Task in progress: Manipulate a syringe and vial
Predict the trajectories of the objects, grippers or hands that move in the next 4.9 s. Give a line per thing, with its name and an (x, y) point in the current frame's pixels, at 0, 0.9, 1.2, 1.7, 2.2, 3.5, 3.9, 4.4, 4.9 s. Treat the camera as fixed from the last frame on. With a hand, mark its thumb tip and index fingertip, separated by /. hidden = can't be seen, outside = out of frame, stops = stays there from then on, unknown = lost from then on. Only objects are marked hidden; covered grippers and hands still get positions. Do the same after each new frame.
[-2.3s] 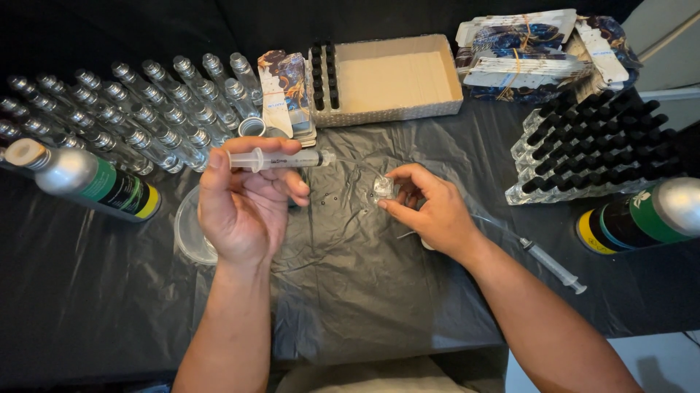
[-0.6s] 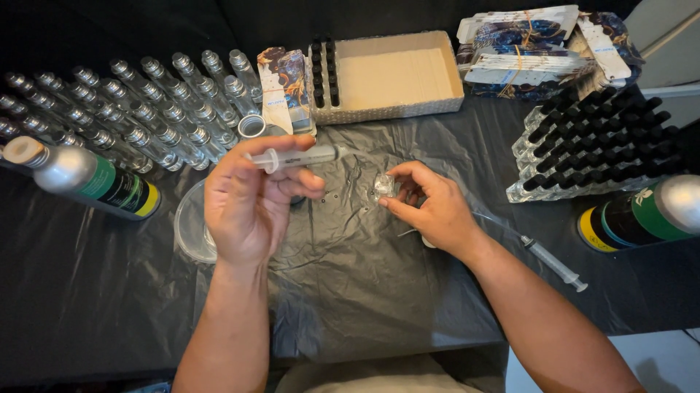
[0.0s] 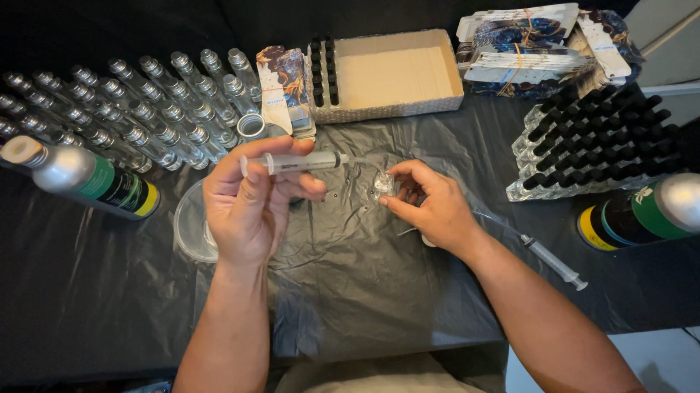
clear syringe with thin tube: (293, 163) (298, 165) (301, 169) (303, 166) (298, 166) (278, 180) (321, 226) (377, 230) (377, 247)
small square glass vial: (385, 184) (385, 184) (386, 184) (386, 184) (386, 181) (387, 184) (401, 172) (412, 167) (418, 165)
left hand: (256, 167)/(285, 143) (245, 184)/(290, 149) (250, 196)/(293, 155) (255, 180)/(290, 157) (239, 175)/(282, 155) (216, 191)/(263, 170) (340, 246)/(343, 216) (392, 277)/(387, 262) (384, 238)/(385, 220)
right hand: (383, 201)/(388, 178) (384, 200)/(390, 177) (384, 200)/(388, 177) (384, 200)/(389, 177) (387, 197)/(391, 175) (386, 198)/(388, 174) (399, 190)/(409, 149) (411, 178)/(416, 147) (414, 179)/(423, 143)

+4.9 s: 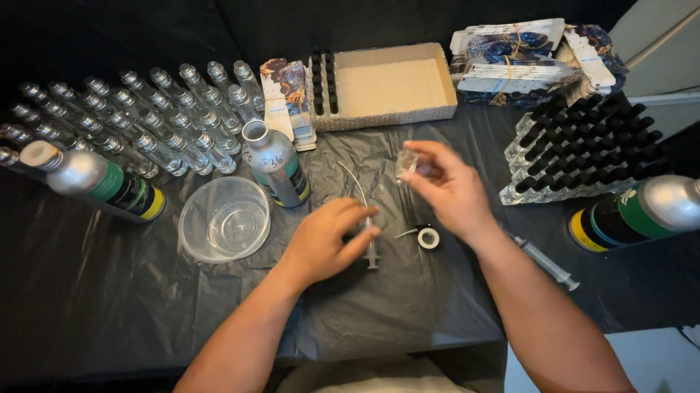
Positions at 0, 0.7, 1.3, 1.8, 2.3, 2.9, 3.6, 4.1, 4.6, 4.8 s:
small square glass vial: (407, 164) (415, 159) (443, 141) (432, 154) (406, 187) (408, 171) (430, 153) (407, 167) (369, 189) (365, 189)
left hand: (375, 233)/(376, 215) (363, 210)/(364, 203) (361, 208)/(363, 203) (362, 209)/(364, 204) (363, 212)/(365, 206) (362, 212)/(364, 206) (363, 212)/(365, 205) (362, 209)/(365, 202) (365, 203)/(359, 178) (366, 199)/(363, 175)
right hand: (404, 177)/(412, 143) (415, 173)/(421, 143) (436, 152)/(452, 117) (429, 172)/(432, 136) (407, 200)/(404, 169) (403, 187)/(409, 145) (425, 162)/(435, 126) (406, 182)/(407, 148) (371, 201)/(368, 174) (366, 201)/(361, 177)

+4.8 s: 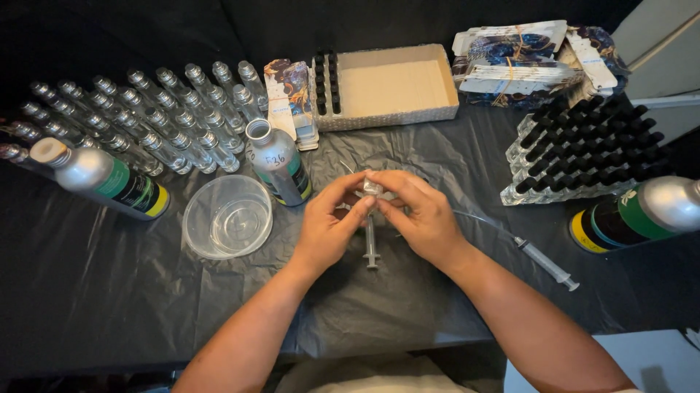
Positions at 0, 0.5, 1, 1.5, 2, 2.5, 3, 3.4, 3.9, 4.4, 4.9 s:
small square glass vial: (372, 188) (368, 192) (316, 195) (211, 212) (223, 206) (219, 202) (216, 202) (209, 198) (213, 198) (205, 198) (211, 203)
left hand: (373, 198)/(370, 174) (373, 200)/(366, 178) (323, 209)/(310, 183) (225, 218)/(209, 198) (228, 215)/(223, 193) (226, 213)/(225, 189) (223, 216)/(221, 199) (224, 204)/(203, 216) (221, 209)/(220, 205) (227, 200)/(193, 222) (230, 211)/(217, 210)
right hand: (373, 200)/(368, 175) (374, 202)/(367, 179) (382, 200)/(386, 154) (381, 208)/(373, 187) (383, 216)/(373, 195) (381, 217)/(372, 196) (382, 215)/(375, 193) stops

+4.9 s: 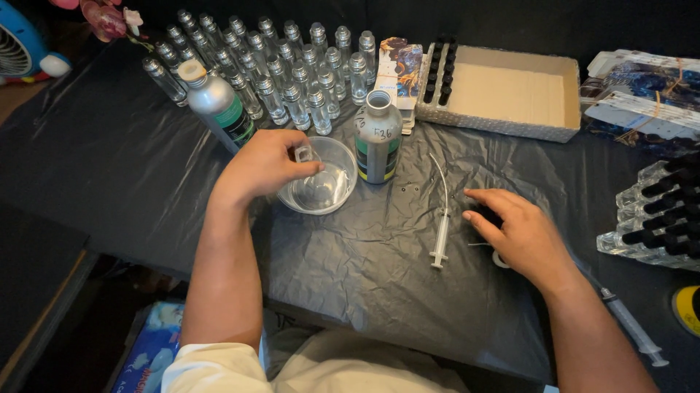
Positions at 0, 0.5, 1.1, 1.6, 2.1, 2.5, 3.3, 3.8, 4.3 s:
small square glass vial: (306, 155) (306, 157) (304, 153) (305, 158) (301, 150) (363, 167) (465, 185) stops
black spray pump with dip tube: hidden hidden hidden hidden hidden (492, 240) (492, 240) (496, 237) (505, 206)
left hand: (321, 168)/(307, 163) (324, 171)/(313, 156) (319, 165)/(308, 154) (318, 170)/(311, 154) (313, 157)/(297, 135) (372, 187)/(367, 148) (470, 197)/(467, 169) stops
right hand: (468, 213)/(468, 192) (468, 214)/(468, 192) (468, 214)/(467, 193) (469, 213)/(467, 193) (467, 213)/(464, 192) (517, 184)/(515, 168) (551, 197)/(547, 188) (486, 245)/(494, 237) (496, 205)/(495, 202)

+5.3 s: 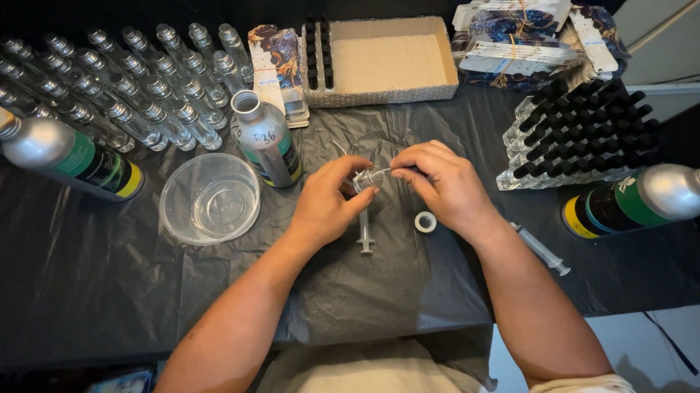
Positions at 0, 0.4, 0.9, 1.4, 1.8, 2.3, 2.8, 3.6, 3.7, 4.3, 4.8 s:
small square glass vial: (364, 180) (367, 179) (369, 180) (373, 179) (374, 181) (376, 179) (375, 181) (365, 172) (364, 171) (367, 173) (367, 166)
black spray pump with dip tube: (400, 168) (392, 172) (396, 170) (399, 168) (394, 173) (397, 172) (397, 178) (387, 161) (386, 160) (388, 164) hidden
small black cap: hidden hidden hidden hidden hidden hidden hidden (426, 158) (416, 150) (404, 159) (388, 150)
left hand: (372, 190)/(369, 162) (377, 188)/(374, 164) (380, 190)/(381, 163) (383, 189)/(382, 162) (384, 190)/(385, 164) (383, 190)/(385, 164) (383, 191)/(387, 165) (377, 177)/(373, 151) (376, 176)/(373, 151) (379, 180)/(375, 153) (378, 172)/(370, 145)
right hand: (396, 169)/(391, 166) (396, 178)/(383, 167) (390, 172)/(388, 164) (390, 174)/(395, 150) (391, 170)/(394, 169) (395, 175)/(390, 166) (394, 181)/(398, 191) (422, 165)/(417, 153) (418, 156)/(416, 140) (394, 164)/(395, 151) (391, 169)/(394, 132)

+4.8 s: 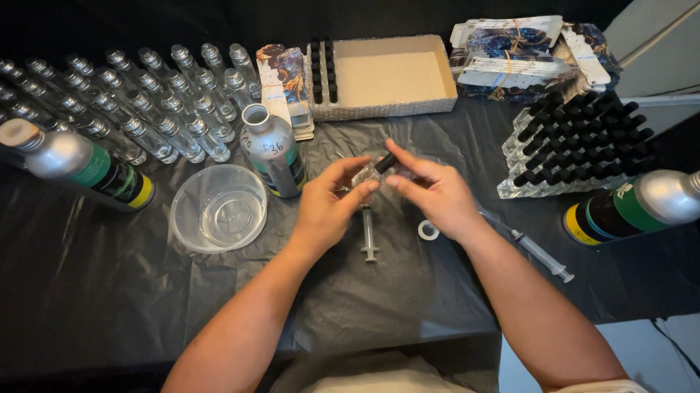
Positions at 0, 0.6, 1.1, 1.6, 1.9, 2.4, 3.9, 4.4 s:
small square glass vial: (365, 177) (367, 178) (385, 161) (402, 113) (372, 62) (354, 53) (348, 61) (348, 61)
small black cap: (386, 163) (386, 162) (404, 147) (416, 98) (375, 43) (352, 36) (348, 47) (348, 47)
left hand: (377, 184)/(369, 158) (374, 177)/(366, 169) (376, 178)/(367, 163) (385, 185)/(381, 172) (390, 185)/(387, 173) (396, 195)/(393, 188) (372, 206)/(373, 195) (377, 211)/(378, 201)
right hand: (390, 181)/(392, 145) (373, 188)/(389, 136) (391, 169)/(399, 145) (403, 128)/(415, 101) (380, 71)/(381, 49) (363, 60)/(361, 46) (488, 171)/(498, 147) (512, 193)/(512, 179)

